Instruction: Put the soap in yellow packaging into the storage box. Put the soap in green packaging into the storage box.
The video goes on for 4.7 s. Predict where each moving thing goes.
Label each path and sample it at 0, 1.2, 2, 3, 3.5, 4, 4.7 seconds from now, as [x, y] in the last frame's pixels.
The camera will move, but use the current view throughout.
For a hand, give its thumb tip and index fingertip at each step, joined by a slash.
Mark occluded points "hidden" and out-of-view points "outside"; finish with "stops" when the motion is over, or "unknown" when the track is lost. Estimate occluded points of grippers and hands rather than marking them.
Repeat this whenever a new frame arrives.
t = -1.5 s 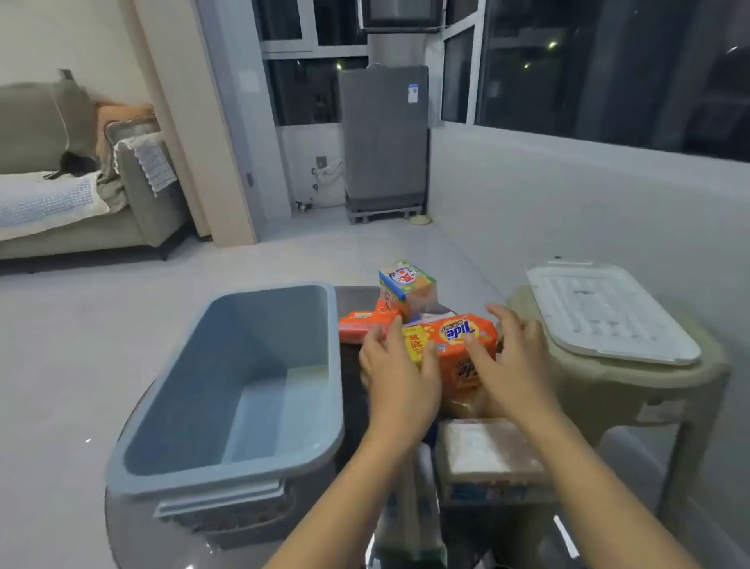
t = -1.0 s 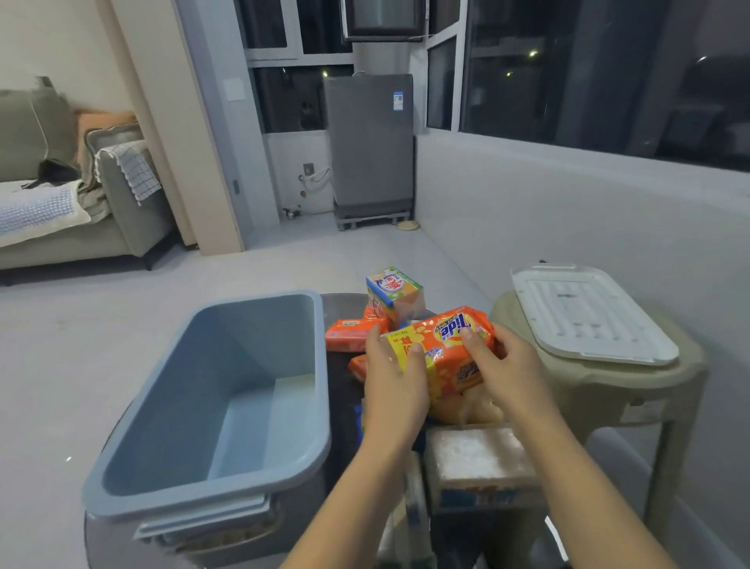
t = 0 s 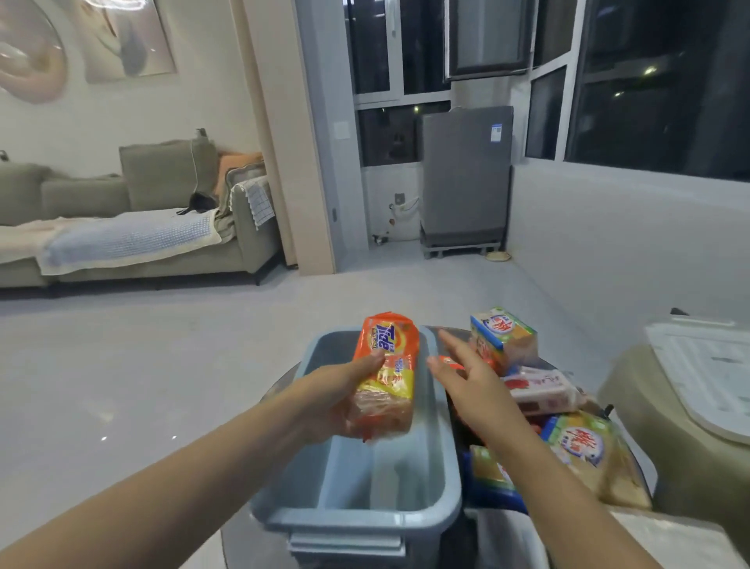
orange and yellow Tide soap pack: [384, 374] [408, 415] stops
thick green-labelled soap pack: [503, 339] [503, 339] [504, 333] [518, 291] [444, 309] [394, 405] [408, 467]
left hand: [389, 355]/[399, 382] [406, 365]/[390, 389] [498, 314]/[497, 326] [516, 290]/[518, 285] [447, 289]/[445, 291] [393, 374]/[400, 396] [396, 462]/[409, 468]
right hand: [428, 351]/[433, 322] [436, 370]/[439, 342] [511, 313]/[507, 308] [533, 291]/[524, 289] [463, 319]/[460, 302] [418, 390]/[419, 369] [432, 403]/[440, 362]

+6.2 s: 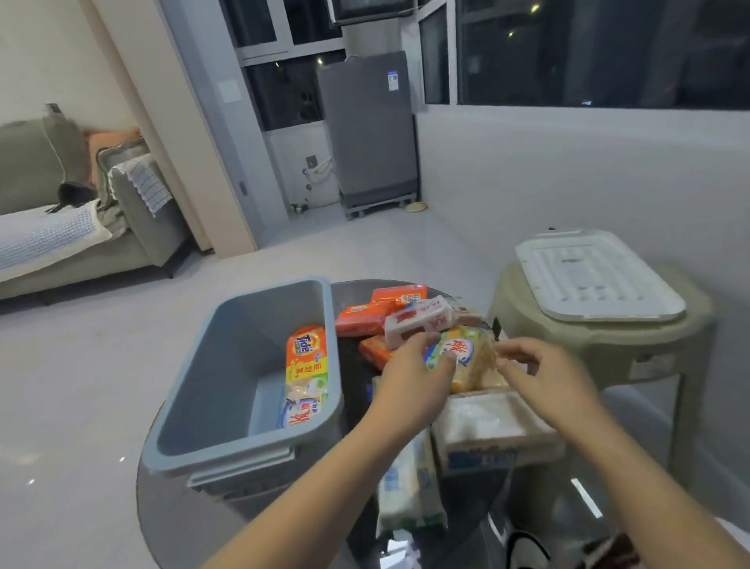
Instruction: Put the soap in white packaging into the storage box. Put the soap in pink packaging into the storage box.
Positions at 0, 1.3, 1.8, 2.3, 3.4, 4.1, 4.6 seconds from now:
white wrapped soap block: [497, 429] [491, 374] [381, 334] [251, 308] [281, 357] [271, 365] [271, 365]
left hand: [450, 348]/[444, 325] [464, 368]/[445, 343] [390, 316]/[403, 308] [252, 284]/[269, 302] [267, 349]/[268, 355] [279, 296]/[285, 293] [392, 295]/[397, 285]
right hand: [495, 362]/[486, 348] [506, 323]/[499, 305] [392, 266]/[393, 271] [299, 285]/[307, 263] [297, 360]/[305, 289] [312, 349]/[323, 304] [425, 309]/[423, 288]

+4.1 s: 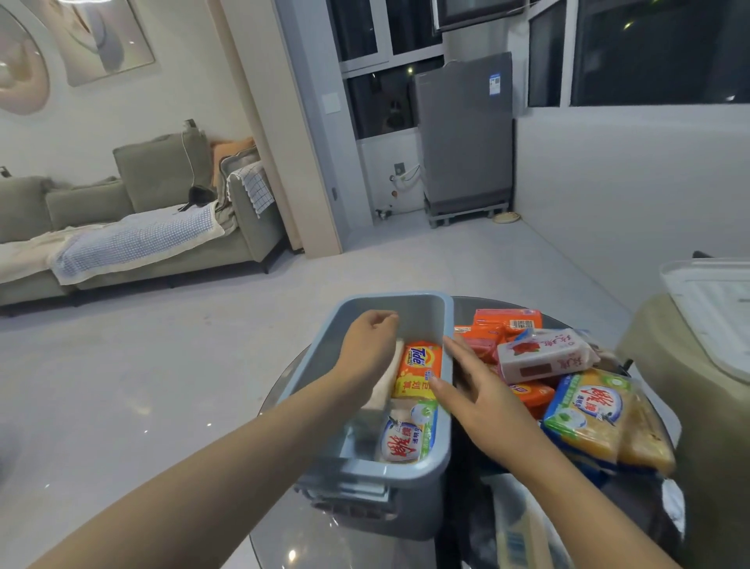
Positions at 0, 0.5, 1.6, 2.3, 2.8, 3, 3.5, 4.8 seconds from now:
pink and white rose soap: [545, 354] [546, 353] [554, 368] [538, 502] [531, 520] [533, 522] [565, 490] [337, 403]
pale soap pack with green edge: [524, 526] [524, 526] [524, 526] [524, 526] [524, 526] outside hidden hidden
left hand: [392, 314]/[396, 310] [526, 329]/[531, 317] [530, 359]/[502, 344] [538, 515]/[519, 499] [527, 512]/[503, 519] [526, 514]/[536, 521] [563, 492]/[558, 450] [312, 362]/[321, 351]
right hand: [429, 378]/[440, 328] [564, 349]/[559, 322] [594, 356]/[590, 353] [560, 455]/[558, 430] [542, 497]/[555, 456] [546, 507]/[539, 523] [574, 474]/[561, 469] [334, 375]/[338, 381]

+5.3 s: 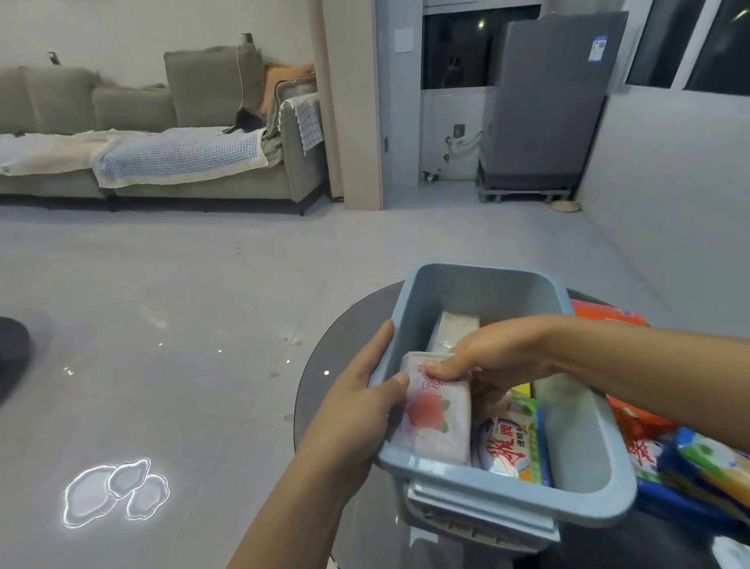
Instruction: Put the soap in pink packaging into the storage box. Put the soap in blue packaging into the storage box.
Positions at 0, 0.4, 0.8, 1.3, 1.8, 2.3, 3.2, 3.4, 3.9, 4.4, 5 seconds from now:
pink and white rose soap: [432, 408] [436, 440] [438, 446] [442, 438] stops
blue-edged yellow soap bar: [710, 467] [710, 467] [710, 467] [710, 467] [710, 467] [710, 467] outside outside outside outside outside
left hand: [406, 371]/[401, 314] [404, 375]/[400, 318] [404, 378]/[399, 320] [411, 367]/[397, 321] [525, 364]/[506, 311] outside [730, 452]/[670, 401] [726, 443]/[678, 408] [729, 452]/[693, 435] outside/[734, 431] outside
right hand: [423, 374]/[429, 404] [419, 430]/[435, 423] [416, 432]/[426, 417] [436, 383]/[433, 364] [597, 380]/[583, 362] outside outside outside outside outside outside

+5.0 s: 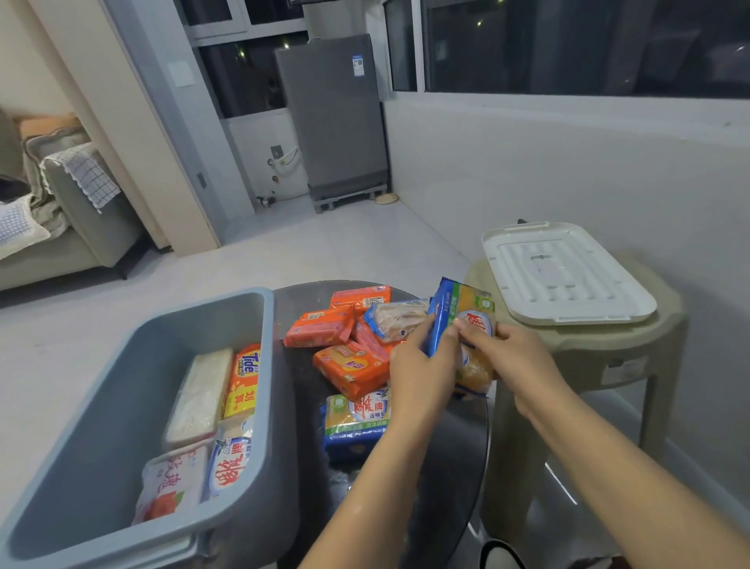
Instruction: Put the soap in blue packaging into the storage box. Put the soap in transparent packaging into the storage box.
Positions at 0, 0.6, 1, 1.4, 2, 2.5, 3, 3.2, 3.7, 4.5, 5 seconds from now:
blue-edged yellow soap bar: [464, 330] [311, 308] [253, 316] [253, 320] [252, 323] [231, 320] [234, 351] [239, 350] [235, 353] stops
blue-edged yellow soap bar with barcode: [374, 377] [233, 327] [187, 354] [228, 365] [229, 376] [231, 404] stops
left hand: [452, 324]/[448, 311] [257, 311]/[255, 274] [190, 344]/[183, 326] [235, 351]/[245, 345] [238, 353]/[243, 362] [231, 305]/[247, 305] [229, 335]/[234, 347] [241, 331]/[245, 345] [227, 324]/[240, 340] [364, 334]/[347, 308] [364, 362]/[351, 346]
right hand: [454, 317]/[457, 333] [323, 283]/[326, 280] [261, 289]/[270, 295] [258, 293]/[268, 300] [258, 292]/[268, 302] [248, 292]/[246, 284] [258, 333]/[264, 304] [257, 335]/[262, 309] [264, 343]/[267, 318] [406, 352]/[394, 348] [412, 345]/[408, 346]

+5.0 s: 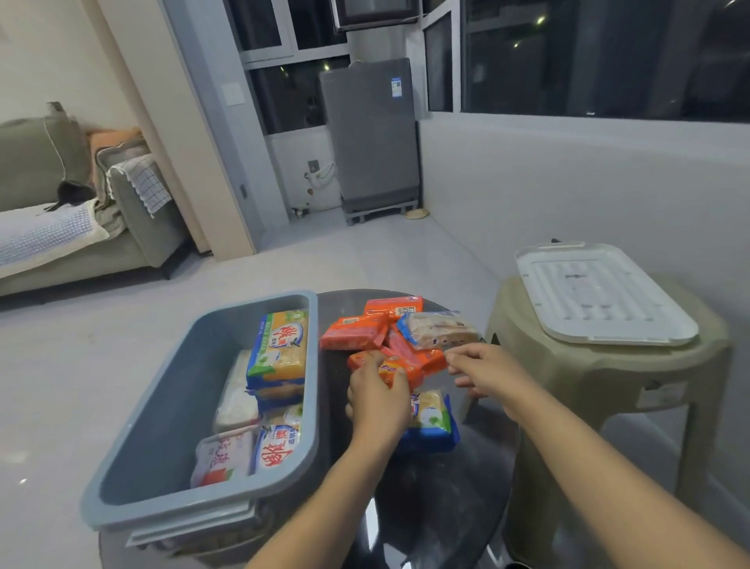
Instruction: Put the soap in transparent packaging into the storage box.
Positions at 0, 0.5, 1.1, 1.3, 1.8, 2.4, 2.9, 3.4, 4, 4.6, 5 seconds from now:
blue-edged yellow soap bar: [427, 421] [426, 423] [430, 442] [432, 438] [446, 399] [472, 350] [486, 344] [482, 328] [413, 299] [330, 311] [326, 320]
soap in transparent wrapper: [438, 330] [438, 330] [438, 330] [438, 330] [438, 330] [427, 326] [437, 328] [424, 320] [298, 295] [209, 344] [224, 373]
left hand: [399, 364]/[387, 350] [393, 380]/[366, 362] [390, 397]/[371, 387] [385, 391]/[368, 374] [400, 351]/[392, 340] [414, 310]/[405, 330] [434, 319]/[403, 324] [415, 303]/[394, 296] [275, 265]/[242, 272] [213, 287]/[204, 294] [244, 318]/[228, 325]
right hand: [446, 352]/[441, 354] [425, 399]/[432, 398] [432, 422]/[443, 426] [435, 421]/[443, 423] [449, 393]/[458, 408] [484, 335]/[493, 359] [500, 326]/[509, 353] [499, 312]/[501, 340] [418, 297]/[405, 333] [300, 314]/[301, 339] [296, 313]/[296, 337]

